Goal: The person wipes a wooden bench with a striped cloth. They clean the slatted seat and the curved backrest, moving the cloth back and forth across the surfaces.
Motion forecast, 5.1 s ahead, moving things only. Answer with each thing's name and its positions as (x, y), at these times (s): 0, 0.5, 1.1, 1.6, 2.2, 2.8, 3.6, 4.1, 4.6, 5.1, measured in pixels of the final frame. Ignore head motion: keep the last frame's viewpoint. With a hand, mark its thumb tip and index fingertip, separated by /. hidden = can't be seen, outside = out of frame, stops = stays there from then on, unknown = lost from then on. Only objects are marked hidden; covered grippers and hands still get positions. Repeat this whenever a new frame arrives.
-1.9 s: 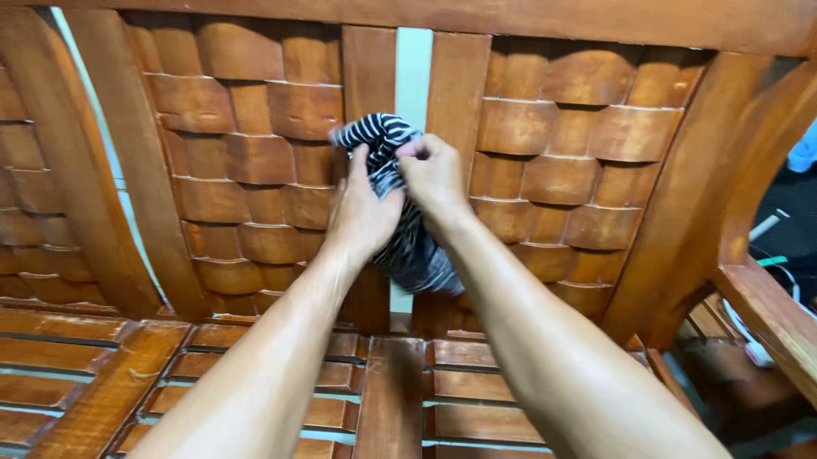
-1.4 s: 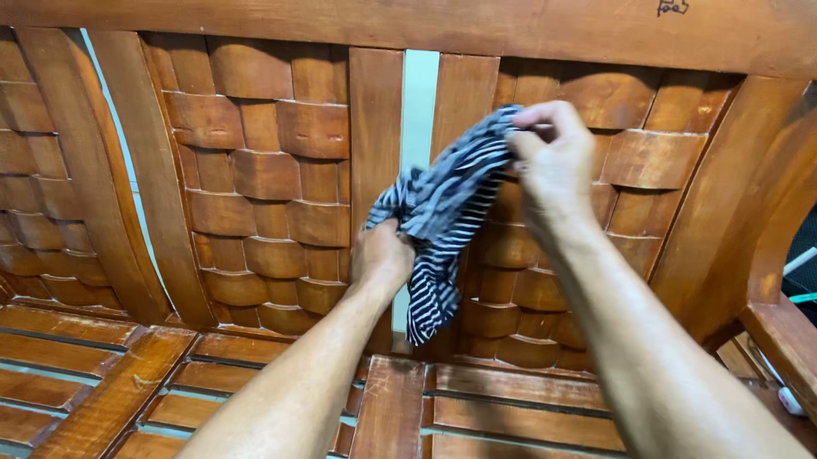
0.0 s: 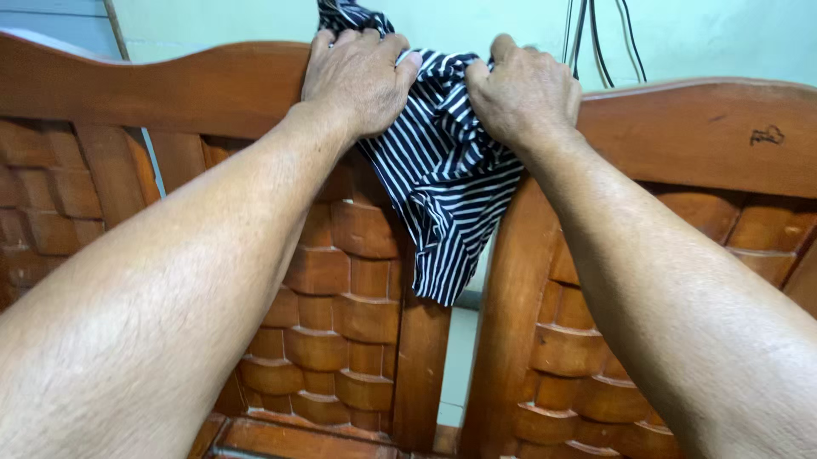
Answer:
black and white striped cloth: (440, 159) (444, 146) (443, 146) (453, 149) (437, 141) (410, 151) (383, 122) (379, 125) (368, 122) (365, 114)
left hand: (411, 56)/(402, 45) (397, 39)/(367, 75) (391, 41)/(382, 64) (444, 37)/(408, 45) (390, 31)/(378, 59) (385, 23)/(377, 49) (318, 5)/(312, 23) outside/(311, 18) outside/(261, 5) (199, 23)/(218, 53)
right hand: (481, 60)/(501, 63) (506, 41)/(515, 61) (505, 39)/(519, 64) (513, 35)/(521, 61) (510, 45)/(519, 72) (432, 29)/(453, 44) (437, 24)/(459, 42) (442, 25)/(461, 43) (433, 27)/(455, 48) (429, 30)/(447, 51)

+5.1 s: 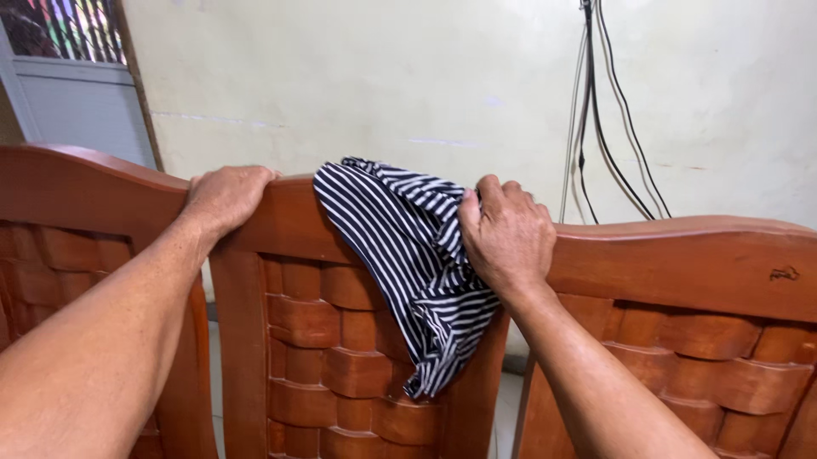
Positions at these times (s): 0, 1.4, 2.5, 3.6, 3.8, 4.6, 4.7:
black and white striped cloth: (415, 255) (463, 270) (305, 251) (73, 198) (122, 211) (221, 257) (235, 260)
left hand: (267, 172)/(276, 186) (266, 165)/(270, 160) (266, 167)/(273, 164) (101, 134)/(111, 134) (186, 170)/(191, 155) (249, 169)/(248, 158) (263, 158)/(265, 161)
right hand: (469, 194)/(481, 203) (475, 196)/(496, 194) (384, 161)/(415, 205) (387, 152)/(402, 176) (386, 149)/(401, 178) (382, 148)/(400, 173) (383, 149)/(397, 172)

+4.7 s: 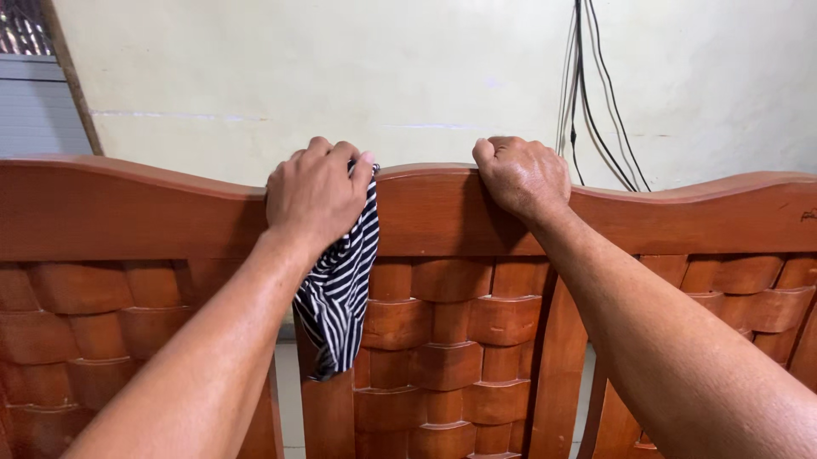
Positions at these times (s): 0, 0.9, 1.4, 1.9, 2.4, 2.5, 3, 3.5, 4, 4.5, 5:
black and white striped cloth: (334, 270) (317, 260) (338, 257) (377, 250) (376, 262) (379, 270) (373, 287) (309, 298) (243, 311) (240, 298) (169, 285)
left hand: (367, 157)/(349, 161) (362, 151)/(346, 170) (370, 153)/(349, 164) (399, 144)/(385, 150) (394, 163)/(382, 166) (393, 170)/(382, 173) (388, 188)/(376, 189) (345, 264)/(332, 212) (293, 272)/(274, 224) (279, 272)/(270, 216) (165, 275)/(194, 212)
right hand: (488, 141)/(485, 164) (486, 138)/(484, 168) (484, 134)/(491, 174) (516, 158)/(506, 164) (625, 185)/(611, 207) (624, 193)/(612, 214) (607, 205)/(598, 209) (445, 211)/(450, 201) (441, 218)/(451, 208) (356, 223)/(390, 214) (196, 238)/(249, 218)

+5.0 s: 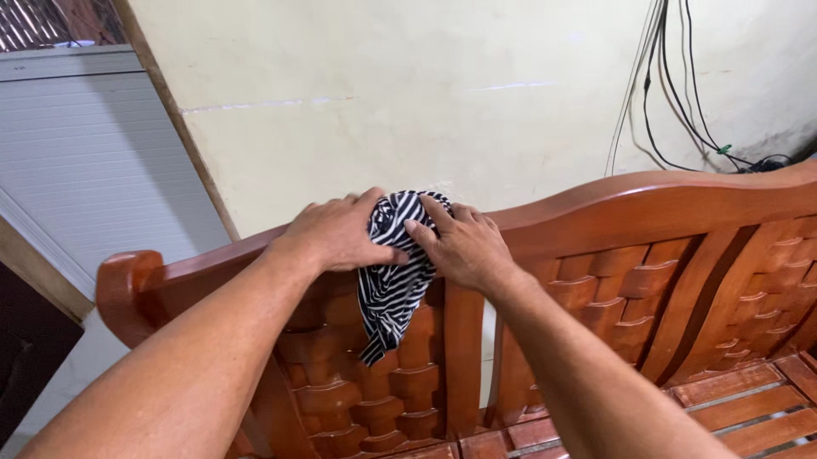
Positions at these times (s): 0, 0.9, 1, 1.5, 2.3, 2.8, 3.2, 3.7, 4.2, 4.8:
black and white striped cloth: (396, 268) (474, 260) (521, 252) (530, 243) (532, 243) (535, 249) (542, 334) outside outside outside
left hand: (412, 263)/(386, 203) (407, 246)/(362, 213) (406, 249)/(363, 213) (382, 248)/(334, 220) (362, 211)/(333, 228) (360, 205)/(331, 216) (394, 194)/(371, 176) outside/(608, 411) outside outside
right hand: (414, 229)/(427, 201) (508, 217)/(517, 204) (550, 206)/(555, 191) (535, 191)/(557, 180) (549, 189)/(565, 184) (575, 251)/(583, 214) (656, 433)/(652, 417) outside outside outside

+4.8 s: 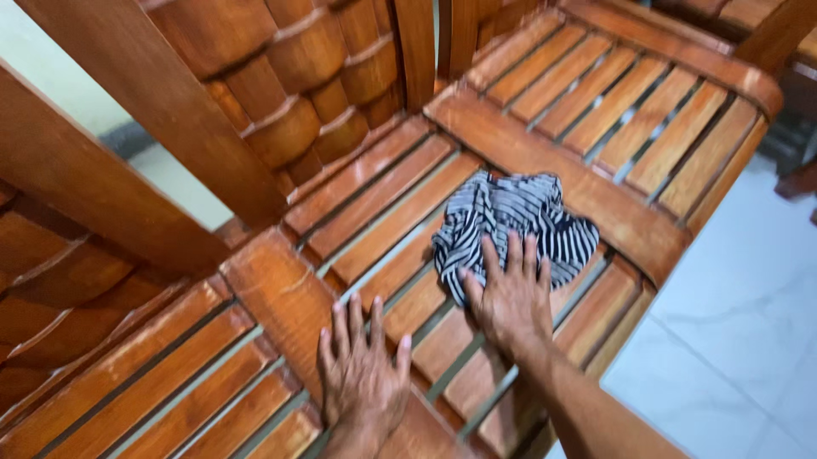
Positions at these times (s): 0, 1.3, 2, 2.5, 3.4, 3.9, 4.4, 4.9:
black and white striped cloth: (511, 232) (420, 382) (542, 255) (508, 285) (606, 222) (428, 387) (454, 347) (367, 397)
left hand: (406, 335)/(371, 291) (368, 424)/(325, 368) (358, 422)/(310, 389) (349, 424)/(312, 388) (347, 421)/(307, 392) (341, 423)/(305, 388) (344, 419)/(301, 389) (348, 432)/(298, 387)
right hand: (464, 275)/(490, 238) (379, 458)/(417, 377) (521, 290)/(535, 268) (526, 318)/(532, 290) (571, 259)/(592, 246) (510, 418)/(505, 402) (427, 413)/(433, 378) (372, 428)/(392, 392)

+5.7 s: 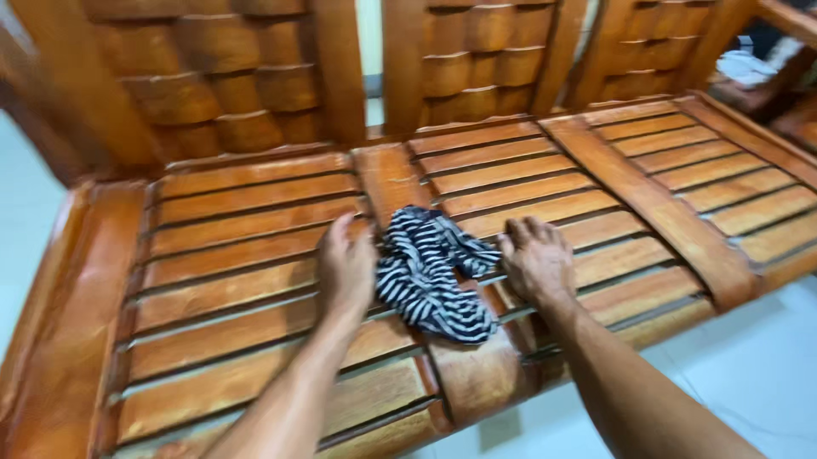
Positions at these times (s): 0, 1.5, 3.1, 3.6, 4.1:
black and white striped cloth: (428, 274) (438, 246) (175, 256) (294, 231) (209, 243)
left hand: (380, 228)/(363, 211) (451, 309)/(451, 281) (222, 238)/(237, 238) (287, 226)/(270, 208) (248, 250)/(215, 222)
right hand: (502, 237)/(510, 225) (511, 241)/(522, 223) (507, 236)/(522, 218) (511, 240)/(523, 223) (417, 221)/(420, 204)

